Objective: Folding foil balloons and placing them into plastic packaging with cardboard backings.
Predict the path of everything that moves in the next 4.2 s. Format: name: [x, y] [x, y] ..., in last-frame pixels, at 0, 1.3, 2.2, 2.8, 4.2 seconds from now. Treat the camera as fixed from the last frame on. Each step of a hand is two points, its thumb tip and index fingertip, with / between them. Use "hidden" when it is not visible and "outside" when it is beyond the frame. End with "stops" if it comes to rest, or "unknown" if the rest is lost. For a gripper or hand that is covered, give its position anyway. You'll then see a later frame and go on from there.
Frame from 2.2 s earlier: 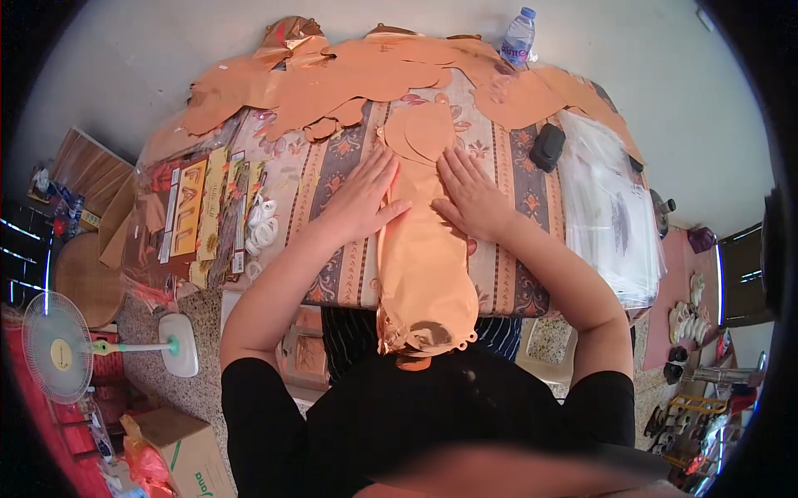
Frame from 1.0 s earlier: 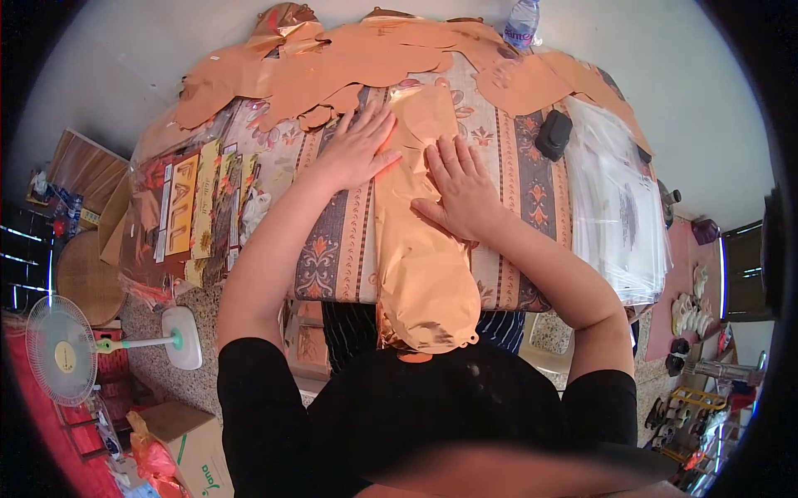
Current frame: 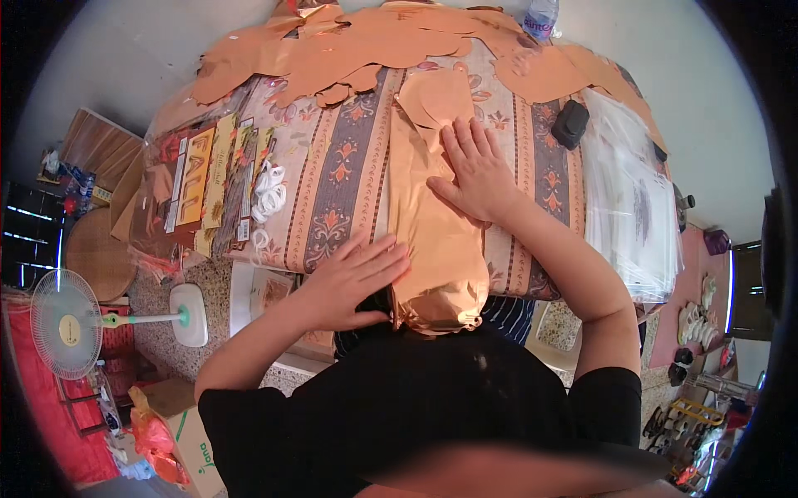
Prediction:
rose-gold foil balloon: [435, 203] [432, 191] [435, 135] [434, 138] [437, 143]
left hand: [386, 304]/[407, 254] [398, 201]/[409, 187] [395, 163]/[385, 132] [399, 196]/[399, 186] [420, 188]/[429, 154]
right hand: [432, 179]/[451, 126] [468, 208]/[451, 178] [464, 147]/[467, 162] [464, 151]/[469, 167] [436, 210]/[455, 154]

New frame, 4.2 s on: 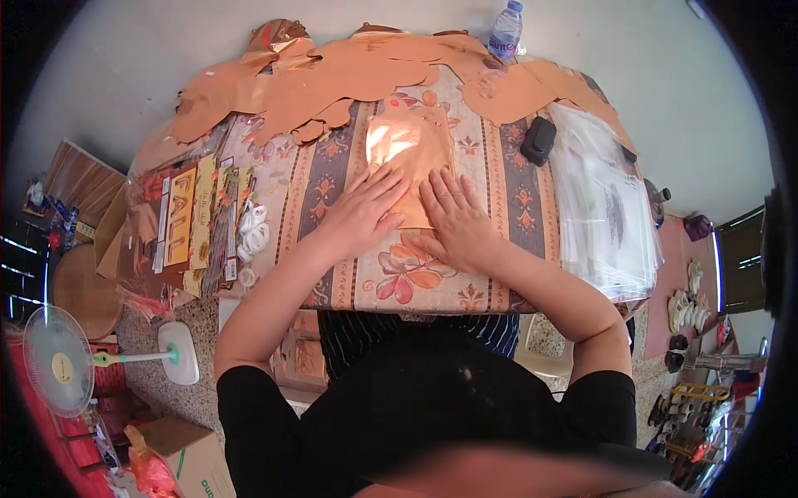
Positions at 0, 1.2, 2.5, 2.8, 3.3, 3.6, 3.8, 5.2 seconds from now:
rose-gold foil balloon: [410, 172] [410, 171] [407, 167] [406, 170] [406, 169] [404, 167] [405, 168] [412, 201]
left hand: [398, 217]/[404, 183] [407, 225]/[412, 180] [367, 175]/[377, 151] [383, 179]/[370, 139] [375, 163]/[356, 143] [376, 156]/[360, 153] [379, 154]/[366, 153] [374, 181]/[372, 181]
right hand: [415, 237]/[429, 181] [450, 202]/[452, 166] [447, 207]/[442, 164] [444, 208]/[439, 163] [441, 210]/[439, 164] [439, 208]/[437, 163] [438, 209]/[438, 163] [435, 175]/[433, 175]

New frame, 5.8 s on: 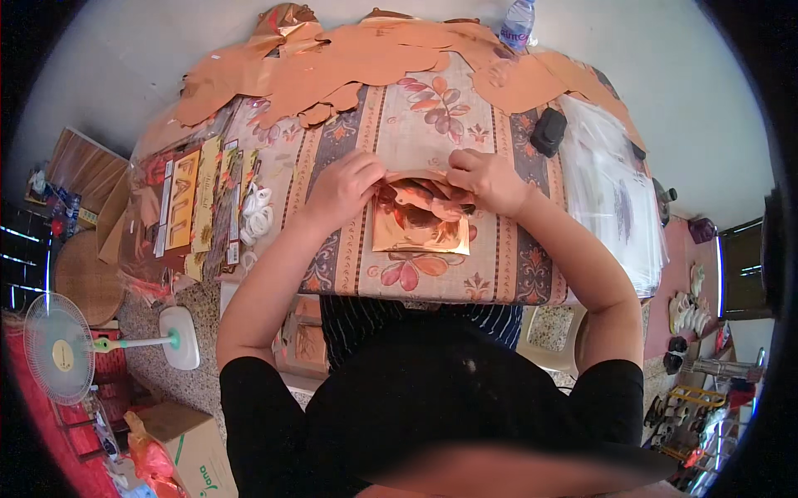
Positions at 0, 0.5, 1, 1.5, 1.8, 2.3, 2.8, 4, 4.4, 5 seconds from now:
rose-gold foil balloon: [421, 213] [421, 213] [421, 212] [421, 194] stops
left hand: [370, 187]/[383, 169] [380, 197]/[390, 189] [380, 195]/[390, 185] [381, 174]/[378, 166] [381, 164]/[374, 162] [368, 175]/[370, 174] [365, 181]/[372, 187] [375, 174]/[374, 181] [372, 173]/[372, 172] [380, 173]/[378, 181]
right hand: [453, 193]/[455, 180] [458, 196]/[453, 188] [468, 166]/[455, 157] [459, 169]/[458, 158] [453, 165]/[450, 165] [451, 166]/[449, 167] [454, 164]/[453, 168] [451, 169]/[444, 166] stops

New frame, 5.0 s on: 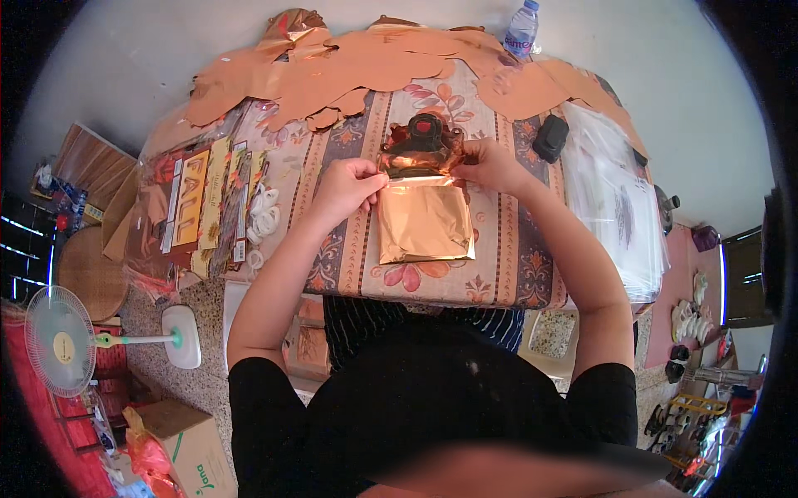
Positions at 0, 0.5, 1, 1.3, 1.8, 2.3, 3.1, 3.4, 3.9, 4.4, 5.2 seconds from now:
rose-gold foil balloon: [424, 197] [425, 201] [424, 200] [426, 200] [429, 198] [424, 197] [424, 197] [425, 198] [427, 202] stops
left hand: [386, 177]/[383, 185] [384, 176]/[386, 170] [372, 174]/[376, 177] [376, 175]/[379, 182] [388, 175]/[386, 180] [383, 165]/[379, 165] [380, 169]/[383, 164] [387, 173]/[388, 173] [388, 176]/[387, 171] [385, 184]/[382, 184] [388, 184]/[382, 179]

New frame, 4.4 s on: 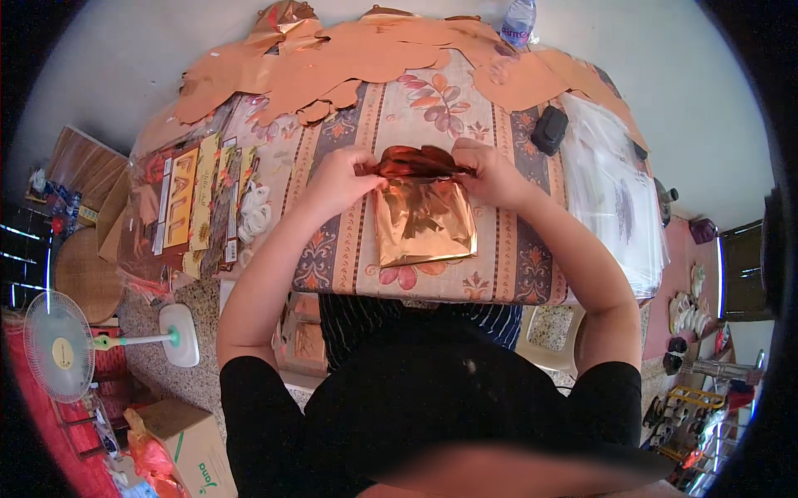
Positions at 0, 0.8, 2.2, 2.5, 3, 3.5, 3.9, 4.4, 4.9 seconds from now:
rose-gold foil balloon: [423, 208] [422, 202] [426, 227] [420, 227] [415, 226] stops
left hand: [378, 178]/[375, 178] [382, 178]/[375, 172] [413, 238]/[406, 222] [413, 237]/[407, 223] [376, 240]/[376, 227] [375, 201]/[381, 187] [374, 210]/[383, 198] [390, 229]/[397, 216] [394, 237]/[393, 230]
right hand: [458, 175]/[455, 169] [446, 169]/[449, 165] [431, 195]/[423, 166] [429, 218]/[428, 174] [424, 226]/[414, 180] unknown

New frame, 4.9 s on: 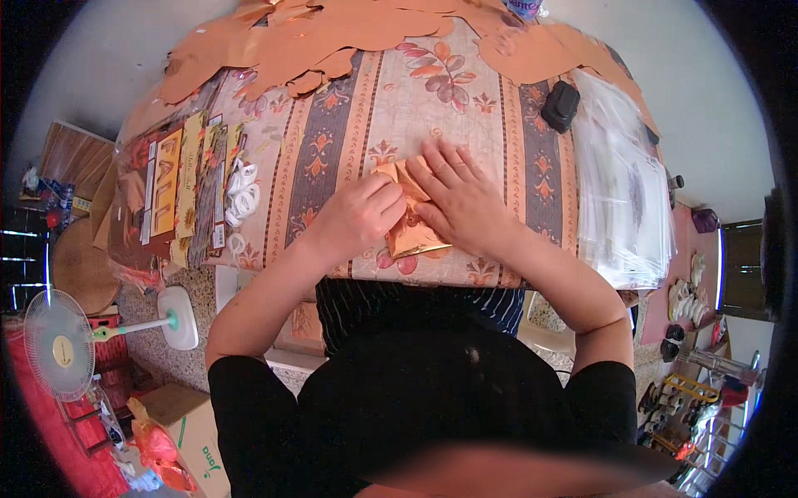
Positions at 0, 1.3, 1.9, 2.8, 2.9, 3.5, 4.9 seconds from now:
rose-gold foil balloon: [414, 208] [414, 209] [416, 212] [411, 211] [411, 219] [420, 264] [437, 130]
left hand: [392, 216]/[392, 209] [366, 187]/[374, 179] [380, 212]/[377, 200] [371, 233]/[385, 191] [374, 244]/[384, 205] [389, 272]/[401, 254] [294, 161]/[290, 149]

